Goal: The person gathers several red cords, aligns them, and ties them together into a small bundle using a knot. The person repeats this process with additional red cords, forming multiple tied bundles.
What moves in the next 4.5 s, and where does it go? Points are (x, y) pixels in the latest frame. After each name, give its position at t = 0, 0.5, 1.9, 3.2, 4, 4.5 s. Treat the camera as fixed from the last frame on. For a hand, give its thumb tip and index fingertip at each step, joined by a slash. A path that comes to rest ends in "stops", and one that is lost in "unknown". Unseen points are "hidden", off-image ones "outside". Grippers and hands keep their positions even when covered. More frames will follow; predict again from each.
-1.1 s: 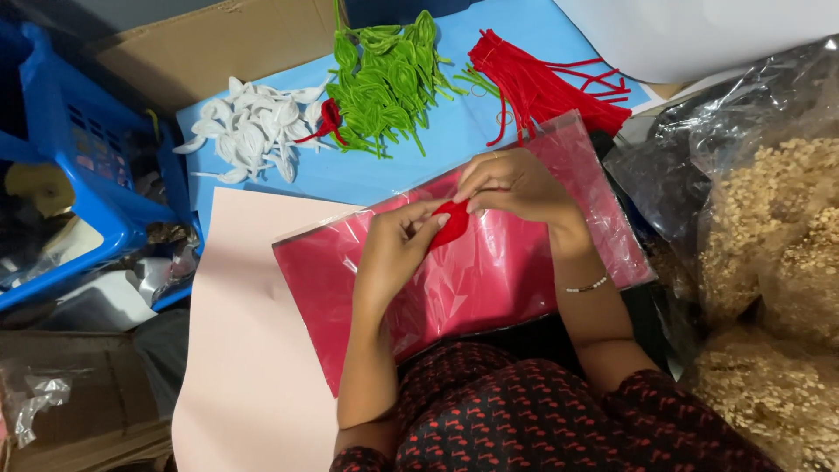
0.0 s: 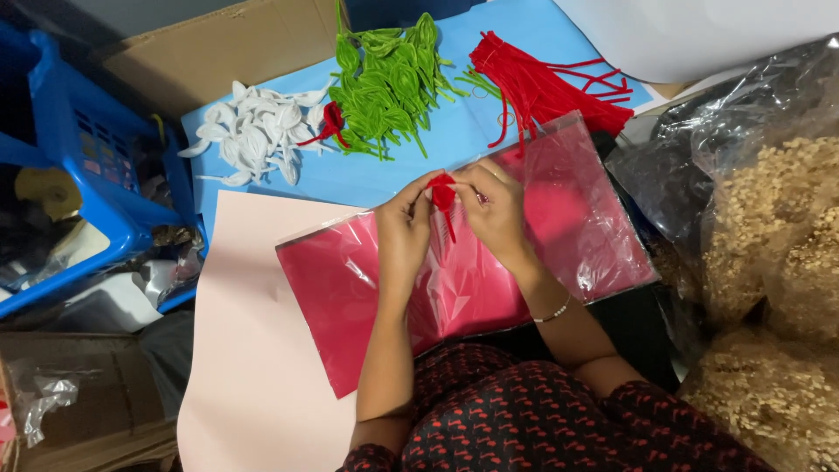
red pipe cleaner bundle: (442, 195) (424, 197) (434, 226) (420, 239) (419, 232) (420, 217)
left hand: (424, 193)/(439, 170) (431, 210)/(424, 193) (434, 243)/(434, 221) (432, 239)/(440, 234) (434, 231)/(436, 241) (414, 222)/(418, 207)
right hand: (451, 180)/(449, 176) (432, 189)/(432, 183) (439, 223)/(438, 215) (424, 233)/(411, 230) (423, 216)/(413, 214) (429, 213)/(427, 199)

